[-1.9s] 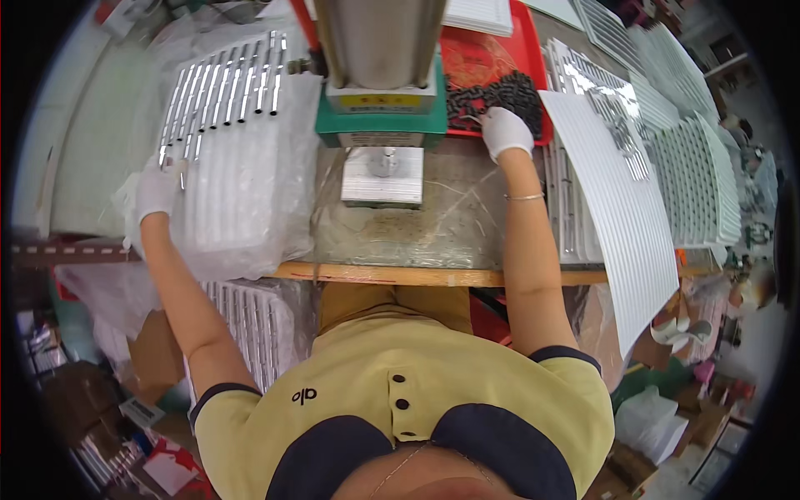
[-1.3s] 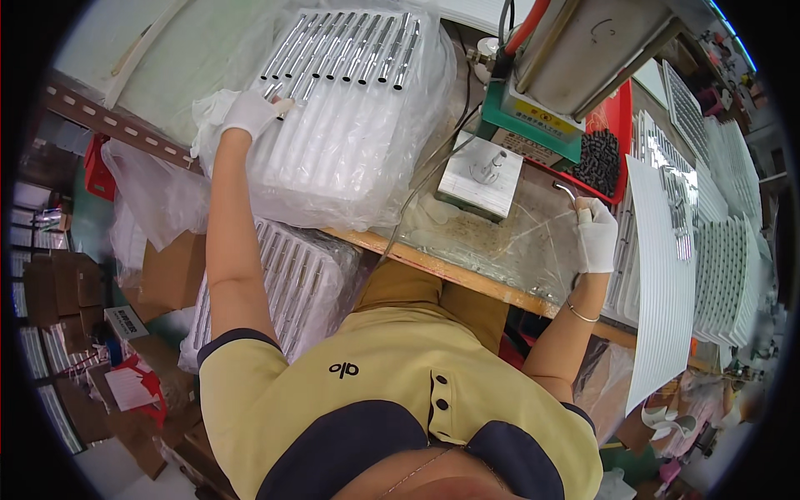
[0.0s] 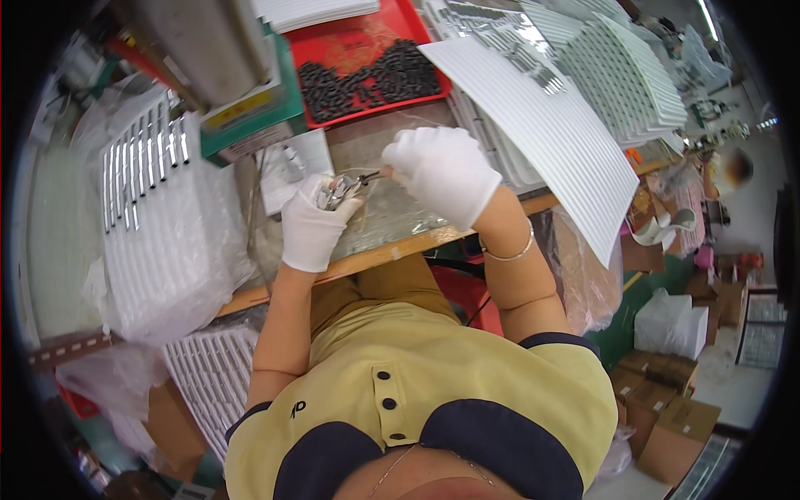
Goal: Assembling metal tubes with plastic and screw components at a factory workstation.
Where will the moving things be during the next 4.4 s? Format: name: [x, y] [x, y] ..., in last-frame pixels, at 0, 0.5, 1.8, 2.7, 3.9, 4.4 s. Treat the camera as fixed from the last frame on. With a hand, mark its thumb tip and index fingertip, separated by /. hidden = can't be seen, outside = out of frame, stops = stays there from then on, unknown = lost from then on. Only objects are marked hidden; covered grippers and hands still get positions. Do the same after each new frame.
bunch of shiny metal tubes: [338, 191] [334, 197] [306, 195] [276, 210] [254, 260] [116, 225]
metal tweezers: [380, 174] hidden [349, 159] [336, 147] [405, 117] [398, 100]
short silver inner tube: hidden [521, 64] [328, 162] [285, 157] stops
left hand: [358, 200]/[342, 191] [356, 204]/[347, 195] [337, 193]/[318, 181] [282, 216]/[301, 204] [281, 293]/[285, 266] [129, 222]/[119, 225]
right hand: [399, 169]/[404, 164] [513, 75]/[530, 73] [326, 183]/[332, 175] [320, 170]/[320, 155] [403, 120]/[386, 127] [410, 100]/[416, 103]

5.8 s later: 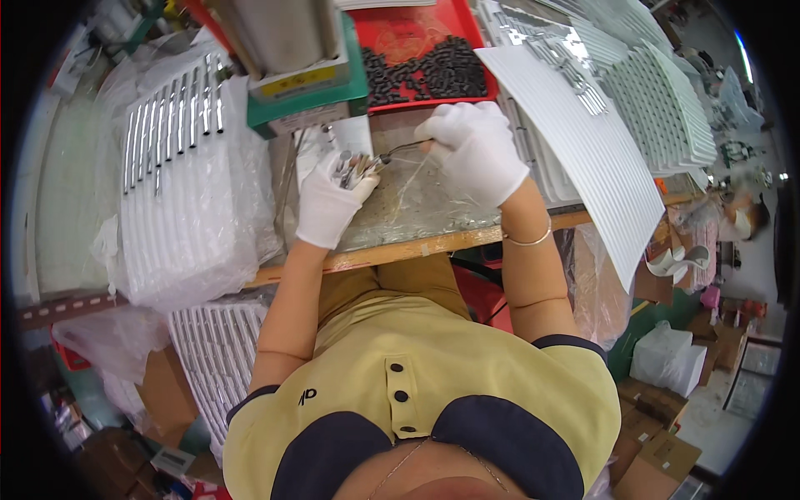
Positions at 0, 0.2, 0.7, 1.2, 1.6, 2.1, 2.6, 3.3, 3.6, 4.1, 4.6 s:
bunch of shiny metal tubes: [354, 169] [365, 176] [351, 172] [347, 183] [336, 183] [286, 158] [324, 199] [161, 209] [149, 174] [152, 214] [347, 171]
metal tweezers: [410, 146] [409, 144] [408, 138] [406, 132] [387, 171] [345, 140] [375, 154] [457, 123] [446, 111] [427, 81] [447, 82]
short silver inner tube: [329, 135] [329, 135] [329, 135] [329, 135] [329, 135] [295, 144] [345, 195] hidden hidden hidden hidden
short silver inner tube: hidden hidden [534, 46] [384, 151] [367, 166] [331, 135] [328, 141] stops
left hand: [374, 178]/[359, 167] [383, 182]/[370, 173] [368, 175]/[369, 169] [375, 193]/[359, 179] [372, 186]/[346, 165] [310, 161]/[299, 158] [351, 205]/[356, 196] [193, 194]/[178, 174] [160, 177]/[145, 175] [170, 217]/[164, 204] [365, 183]/[357, 172]
right hand: [429, 146]/[430, 142] [461, 114]/[456, 105] [534, 53]/[544, 51] [387, 152]/[393, 140] [366, 184]/[373, 168] [332, 152]/[341, 137] [350, 177]/[339, 173] [460, 134]/[449, 130] [455, 116]/[452, 112] [431, 81]/[434, 79] [447, 82]/[446, 81]

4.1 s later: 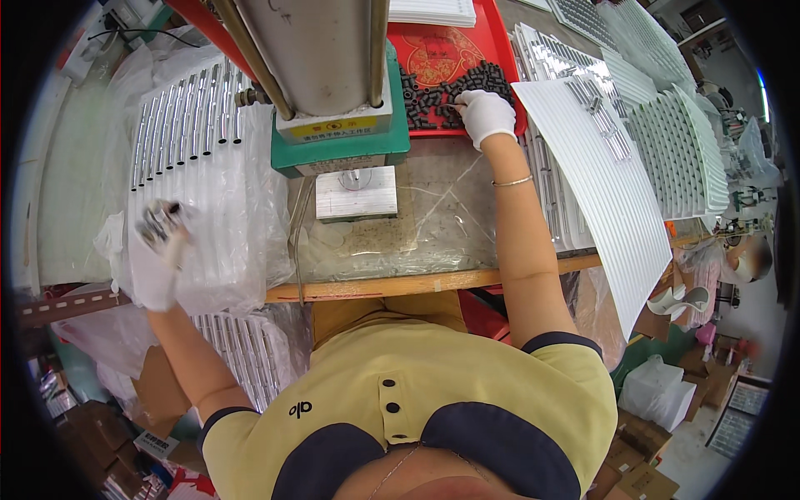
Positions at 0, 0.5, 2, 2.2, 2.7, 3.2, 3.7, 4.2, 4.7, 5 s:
bunch of shiny metal tubes: [160, 222] [369, 200] [404, 193] [403, 199] [389, 206] [372, 208] [334, 194] [294, 184] [336, 235] [344, 235]
metal tweezers: [456, 105] [477, 111] [457, 186] [456, 185] [453, 181] [449, 177] [413, 189] [371, 160] [402, 207] [416, 192]
short silver inner tube: [356, 176] [356, 176] [356, 176] [356, 176] [356, 176] [356, 176] [356, 176] [305, 179] [363, 243] [372, 241]
short silver inner tube: hidden hidden hidden hidden [608, 139] [424, 197] [389, 195] [354, 160] [340, 205] [340, 205]
left hand: [178, 227]/[173, 212] [387, 216]/[378, 201] [421, 209]/[413, 194] [423, 211]/[416, 201] [413, 221]/[407, 208] [401, 225]/[388, 210] [372, 204]/[343, 183] [322, 193]/[313, 185] [372, 259]/[356, 241] [374, 259]/[368, 239]
right hand: [460, 106]/[463, 104] [478, 112]/[477, 109] [479, 187]/[476, 184] [508, 177]/[506, 170] [601, 148]/[611, 146] [424, 189]/[427, 176] [385, 200]/[393, 183] [354, 174]/[367, 148] [373, 217]/[362, 215] [397, 205]/[379, 208]

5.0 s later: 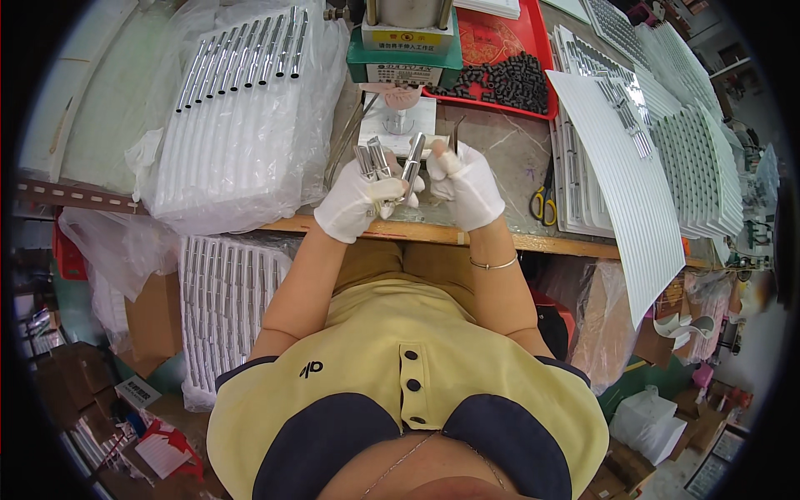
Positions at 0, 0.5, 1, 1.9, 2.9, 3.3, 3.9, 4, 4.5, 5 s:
bunch of shiny metal tubes: [384, 162] [372, 190] [222, 400] [258, 393] [247, 397] [248, 399] [264, 404] [269, 399] [260, 404] [268, 404]
short silver inner tube: [414, 156] [396, 181] hidden hidden hidden hidden hidden hidden hidden hidden
left hand: [408, 187]/[405, 172] [397, 216]/[389, 198] [236, 404]/[227, 401] [267, 402]/[254, 393] [253, 395]/[246, 394] [254, 400]/[245, 397] [272, 404]/[263, 401] [278, 401]/[266, 398] [269, 406]/[262, 404] [276, 405]/[268, 405]
right hand: [437, 142]/[419, 148] [464, 136]/[434, 134] [451, 149]/[441, 143] [453, 139]/[443, 137] [455, 140]/[445, 137] [456, 138]/[446, 136] [452, 141]/[443, 139] [454, 140]/[445, 138] [454, 141]/[445, 138] [346, 202]/[338, 201]

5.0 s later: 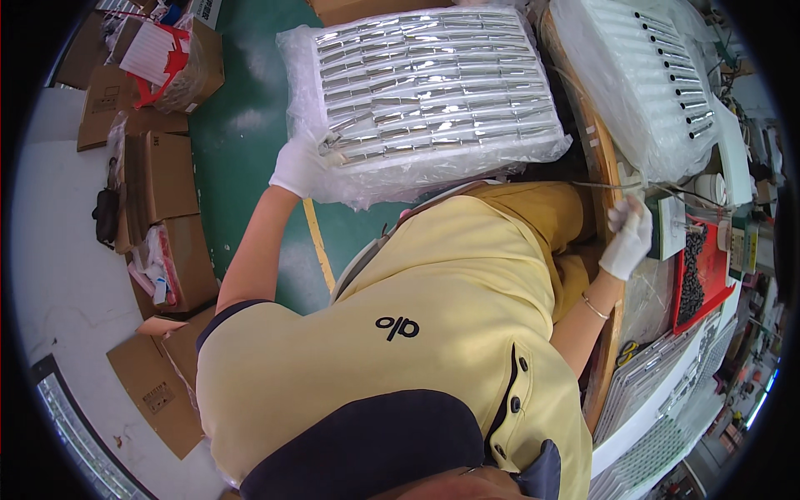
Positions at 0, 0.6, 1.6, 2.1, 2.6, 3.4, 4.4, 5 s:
bunch of shiny metal tubes: [332, 146] [357, 103] [388, 94] [350, 115] [357, 117] [367, 107] [406, 100] hidden
metal tweezers: hidden [559, 150] [580, 179] [576, 178] [577, 180] [584, 183] hidden hidden
left hand: [337, 158]/[331, 146] [361, 112]/[356, 100] [391, 105]/[382, 99] [354, 126]/[346, 119] [355, 128]/[350, 120] [363, 120]/[359, 110] [420, 111]/[412, 99] [511, 101]/[508, 100]
right hand: [637, 207]/[629, 195] [556, 150]/[554, 155] [577, 179]/[571, 176] [573, 178]/[566, 175] [573, 179]/[565, 177] [581, 182]/[571, 179] [546, 154]/[551, 156] [516, 142]/[523, 142]

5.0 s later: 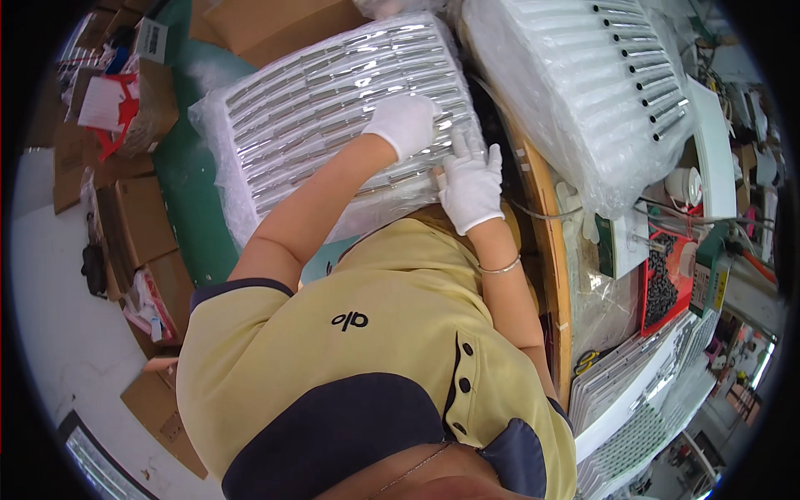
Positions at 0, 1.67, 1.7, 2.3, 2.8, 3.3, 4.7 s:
bunch of shiny metal tubes: hidden outside outside outside outside outside [111, 25]
left hand: [431, 128]/[430, 123] outside outside outside outside outside [129, 2]/outside
right hand: [440, 171]/[451, 168] [607, 244]/[596, 235] [605, 243]/[593, 234] [610, 236]/[596, 229] [611, 235]/[593, 231] [604, 231]/[585, 229] [604, 220]/[584, 211]

